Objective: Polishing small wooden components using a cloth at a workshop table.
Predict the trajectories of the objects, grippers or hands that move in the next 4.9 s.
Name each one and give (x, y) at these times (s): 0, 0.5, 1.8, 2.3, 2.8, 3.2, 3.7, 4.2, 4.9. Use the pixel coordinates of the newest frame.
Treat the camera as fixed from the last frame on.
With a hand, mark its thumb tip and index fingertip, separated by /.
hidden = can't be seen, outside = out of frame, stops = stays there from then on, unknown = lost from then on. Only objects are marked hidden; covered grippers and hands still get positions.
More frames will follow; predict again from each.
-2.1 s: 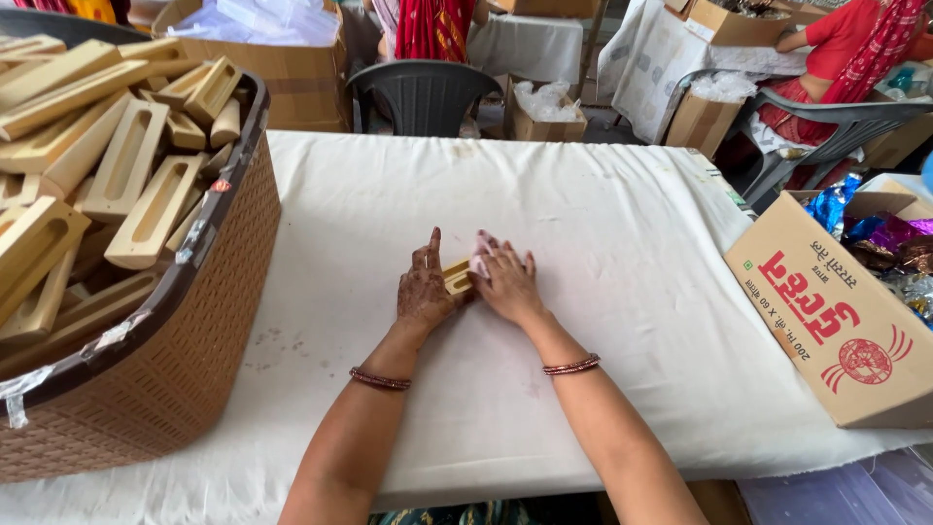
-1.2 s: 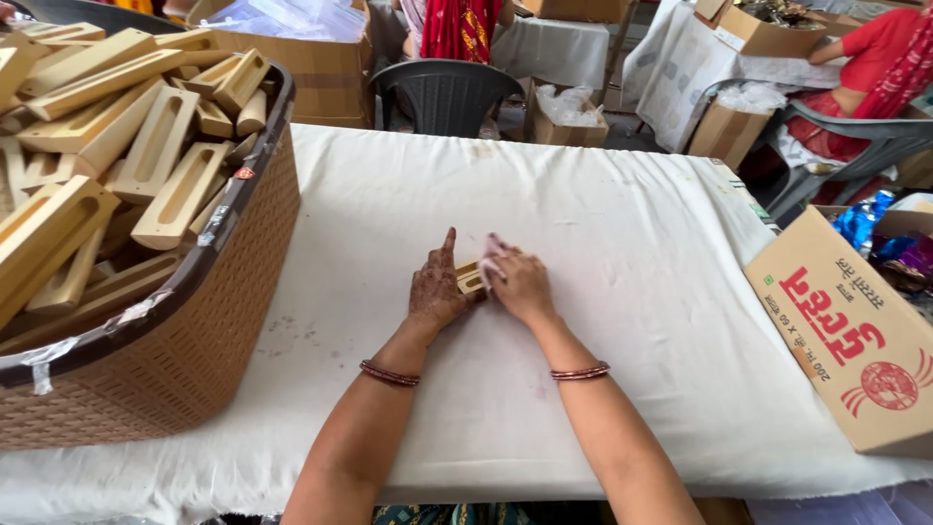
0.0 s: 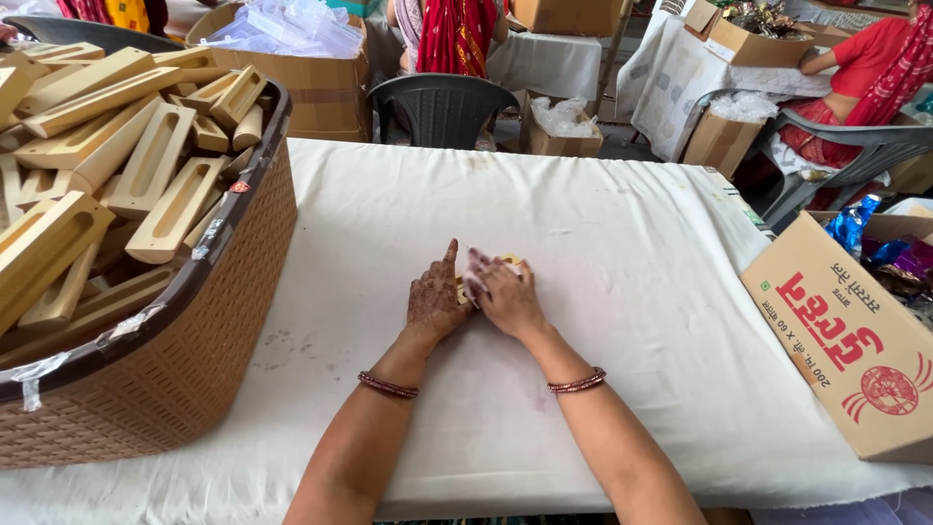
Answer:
pale pink polishing cloth: (477, 274) (484, 270) (477, 268) (496, 262) (477, 287) (475, 255) (501, 259) (499, 280) (503, 258)
slotted wooden block: (469, 293) (477, 287) (485, 283) (483, 285) (495, 280) (487, 283) stops
right hand: (472, 282)/(470, 257) (477, 278)/(483, 265) (471, 282)/(471, 261) (491, 283)/(498, 257) (493, 277)/(475, 277) (490, 266)/(465, 250) (485, 281)/(500, 260) (507, 269)/(494, 269) (489, 275)/(505, 250)

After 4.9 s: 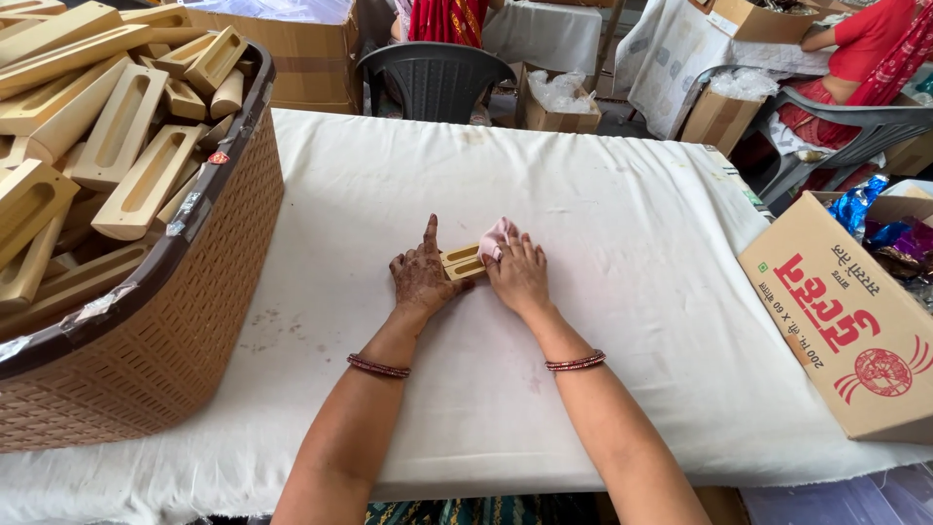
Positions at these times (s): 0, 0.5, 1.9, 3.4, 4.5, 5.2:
pale pink polishing cloth: (497, 239) (484, 268) (509, 242) (472, 235) (506, 263) (476, 241)
slotted wooden block: (480, 264) (484, 260) (467, 253) (448, 242) (465, 252) (455, 251)
slotted wooden block: (474, 251) (481, 246) (465, 234) hidden (449, 240) (449, 240)
left hand: (482, 282)/(430, 216) (476, 286)/(430, 215) (451, 275)/(433, 233) (453, 243)/(457, 233) (472, 255)/(466, 240) (445, 235)/(460, 241)
right hand: (483, 256)/(499, 231) (503, 259)/(484, 259) (519, 250)/(511, 237) (465, 252)/(461, 225) (516, 233)/(517, 231) (479, 255)/(477, 233)

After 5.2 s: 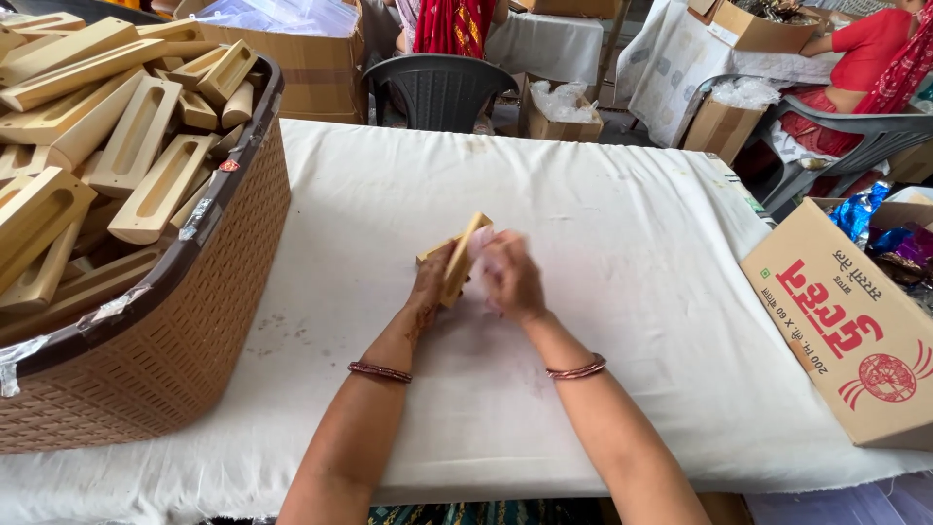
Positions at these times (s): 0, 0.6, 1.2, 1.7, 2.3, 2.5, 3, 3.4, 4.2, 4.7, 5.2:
pale pink polishing cloth: (484, 248) (463, 269) (448, 265) (453, 264) (455, 261) (488, 247) (482, 244) (484, 245) (482, 257) (502, 269) (515, 262)
left hand: (453, 242)/(467, 248) (448, 244)/(456, 243) (441, 242)/(454, 238) (443, 238)/(458, 244) (434, 233)/(455, 241) (439, 238)/(463, 250) (431, 235)/(460, 244) (464, 253)/(460, 249) (457, 251)/(463, 243) (465, 254)/(464, 245) (475, 261)/(473, 250)
right hand: (486, 262)/(485, 241) (463, 284)/(460, 278) (450, 290)/(448, 286) (455, 287)/(452, 281) (459, 278)/(453, 274) (492, 260)/(487, 245) (491, 259)/(481, 246) (475, 256)/(476, 246) (493, 249)/(494, 228) (516, 244)/(517, 219) (520, 239)/(526, 218)

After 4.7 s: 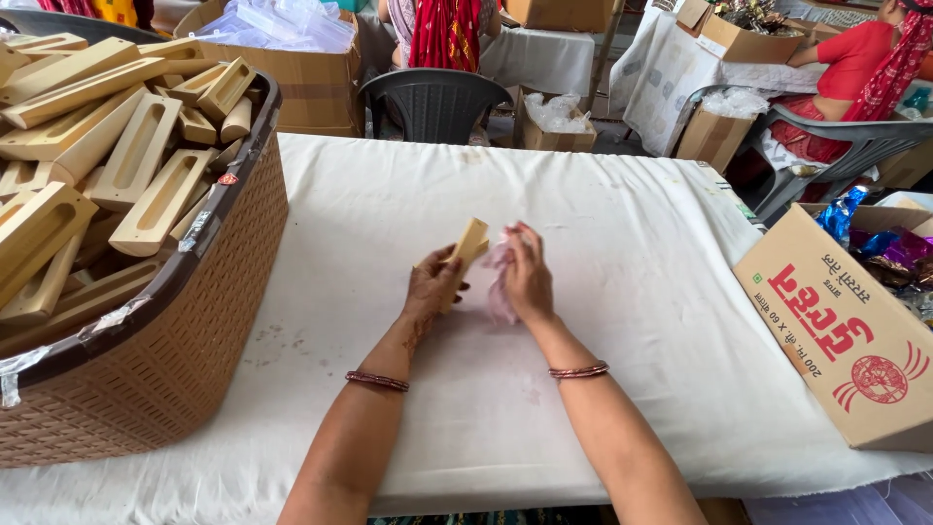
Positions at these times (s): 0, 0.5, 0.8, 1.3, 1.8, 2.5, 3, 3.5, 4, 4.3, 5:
pale pink polishing cloth: (500, 274) (512, 267) (435, 280) (444, 266) (463, 253) (442, 261) (437, 264) (440, 267) (457, 268) (493, 282) (487, 280)
slotted wooden block: (462, 258) (470, 269) (445, 244) (440, 252) (453, 253) (449, 255) (444, 247) (443, 248) (445, 258) (470, 276) (456, 275)
left hand: (463, 260)/(462, 252) (473, 267)/(471, 256) (428, 250)/(436, 236) (431, 248)/(442, 239) (440, 252)/(451, 244) (434, 249)/(449, 254) (424, 243)/(443, 249) (419, 242)/(443, 245) (432, 248)/(442, 244) (466, 270)/(463, 258) (455, 264)/(458, 255)
right hand: (514, 250)/(514, 225) (517, 245)/(523, 224) (435, 301)/(427, 274) (463, 265)/(445, 251) (480, 257)/(472, 241) (446, 282)/(429, 264) (447, 280)/(439, 253) (456, 275)/(441, 256) (464, 267)/(460, 244) (485, 260)/(483, 236) (501, 263)/(492, 247)

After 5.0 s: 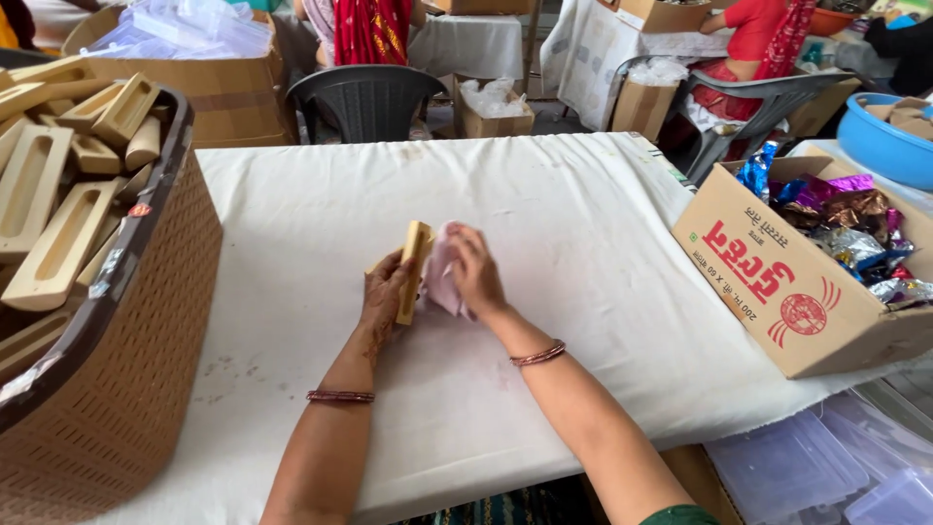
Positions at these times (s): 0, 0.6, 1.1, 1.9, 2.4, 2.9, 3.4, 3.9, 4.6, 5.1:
pale pink polishing cloth: (443, 273) (443, 279) (462, 291) (409, 293) (411, 279) (426, 261) (429, 253) (464, 248) (424, 258) (446, 242)
slotted wooden block: (411, 271) (422, 268) (431, 273) (418, 289) (434, 272) (427, 292) (441, 284) (439, 283) (452, 280) (445, 286)
slotted wooden block: (399, 247) (399, 247) (399, 247) (412, 262) (427, 257) (439, 259) (432, 274) (425, 272) (434, 270) (426, 277)
left hand: (409, 260)/(412, 250) (414, 262)/(421, 250) (434, 282)/(431, 266) (392, 282)/(384, 273) (389, 260)/(394, 266) (436, 317)/(413, 261) (426, 309)/(403, 236) (426, 308)/(388, 233) (426, 314)/(400, 237) (432, 315)/(401, 235)
right hand: (455, 254)/(445, 239) (441, 253)/(441, 228) (467, 241)/(465, 225) (409, 291)/(400, 274) (413, 279)/(406, 262) (430, 269)/(413, 250) (436, 263)/(420, 251) (456, 262)/(452, 247) (440, 264)/(423, 244) (439, 256)/(437, 245)

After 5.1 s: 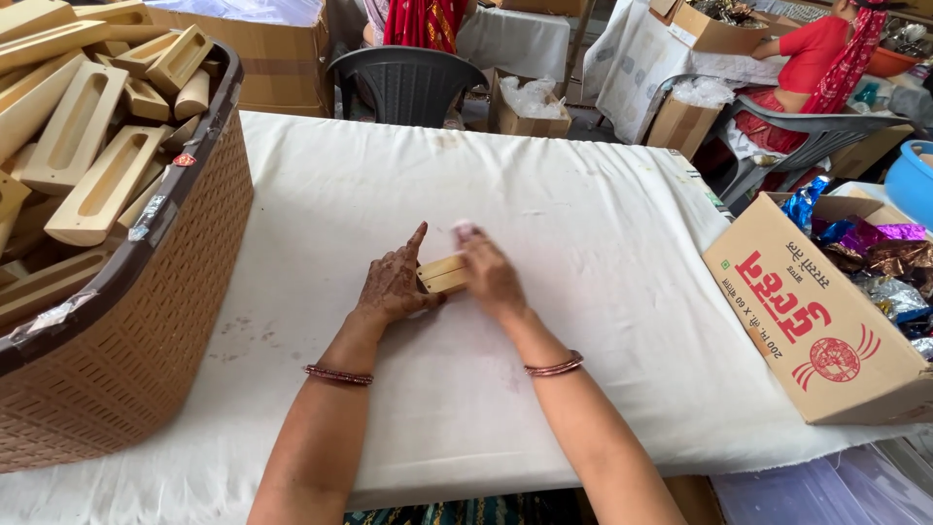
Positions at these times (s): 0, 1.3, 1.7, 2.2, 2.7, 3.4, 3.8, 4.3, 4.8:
pale pink polishing cloth: (465, 235) (474, 270) (451, 252) (467, 239) (487, 246) (437, 253) (490, 251) (499, 244) (518, 234)
right hand: (456, 248)/(455, 237) (424, 278)/(421, 252) (438, 268)/(431, 250) (464, 256)/(459, 241) (477, 249)/(477, 238) (424, 277)/(430, 255) (469, 252)/(486, 231) (467, 258)/(490, 230) (476, 254)/(506, 226)

